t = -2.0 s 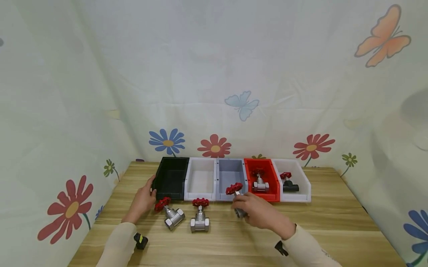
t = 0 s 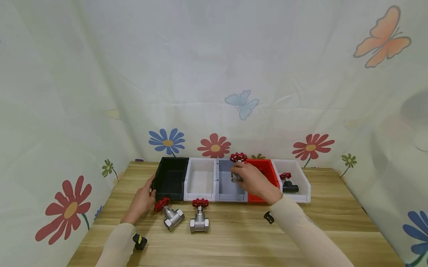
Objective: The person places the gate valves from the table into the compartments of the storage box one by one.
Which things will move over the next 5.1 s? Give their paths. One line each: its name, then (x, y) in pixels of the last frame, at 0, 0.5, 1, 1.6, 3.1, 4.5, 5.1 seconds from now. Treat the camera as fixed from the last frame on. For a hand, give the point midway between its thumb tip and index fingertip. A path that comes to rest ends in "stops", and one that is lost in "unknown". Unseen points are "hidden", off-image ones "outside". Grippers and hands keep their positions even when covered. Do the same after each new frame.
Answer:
silver gate valve with red handwheel: (237, 168) (234, 166) (232, 167) (231, 171) (229, 178) stops
right hand: (228, 177) (224, 174) (221, 175) (221, 177) (220, 181) (219, 181) (218, 179)

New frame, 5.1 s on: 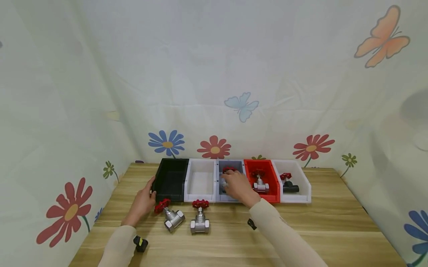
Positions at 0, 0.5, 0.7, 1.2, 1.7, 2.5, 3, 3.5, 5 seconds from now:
right hand: (218, 181) (221, 179) (224, 177) (238, 176) (254, 175) (279, 175) (291, 175) (297, 175) (299, 178)

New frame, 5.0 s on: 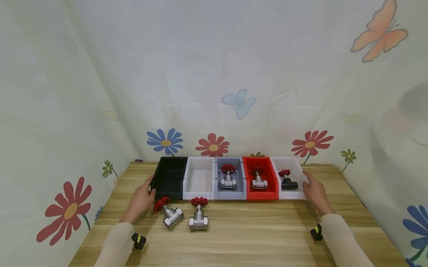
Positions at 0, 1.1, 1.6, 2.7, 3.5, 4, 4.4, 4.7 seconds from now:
left hand: (152, 180) (154, 176) (165, 179) (185, 194) (195, 210) (199, 216) (199, 218) (200, 220)

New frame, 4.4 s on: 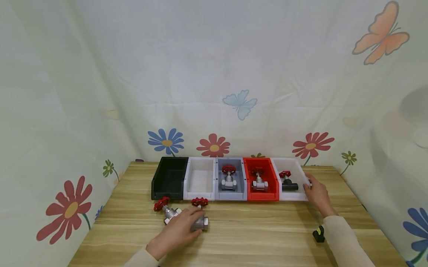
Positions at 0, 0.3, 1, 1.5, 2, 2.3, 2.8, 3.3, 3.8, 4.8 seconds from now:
silver gate valve with red handwheel: (199, 216) (199, 216) (199, 216) (199, 216) (200, 215) (199, 216) (199, 217) (198, 211) (197, 199) (198, 184)
left hand: (200, 219) (201, 221) (202, 221) (203, 221) (201, 221) (201, 222) (201, 223) (200, 218) (200, 206) (201, 192)

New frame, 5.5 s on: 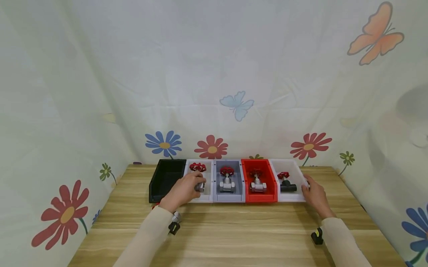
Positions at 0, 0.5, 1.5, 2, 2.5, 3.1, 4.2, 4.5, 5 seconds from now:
left hand: (200, 186) (201, 183) (202, 183) (201, 184) (201, 185) (202, 184) (199, 182) (195, 183) (187, 189)

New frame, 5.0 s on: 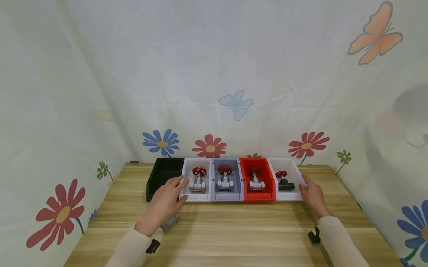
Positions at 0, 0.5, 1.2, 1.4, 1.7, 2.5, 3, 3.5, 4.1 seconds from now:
left hand: (185, 188) (179, 196) (174, 205) (172, 207) (172, 210) (172, 214) (172, 215) (171, 218) (166, 220)

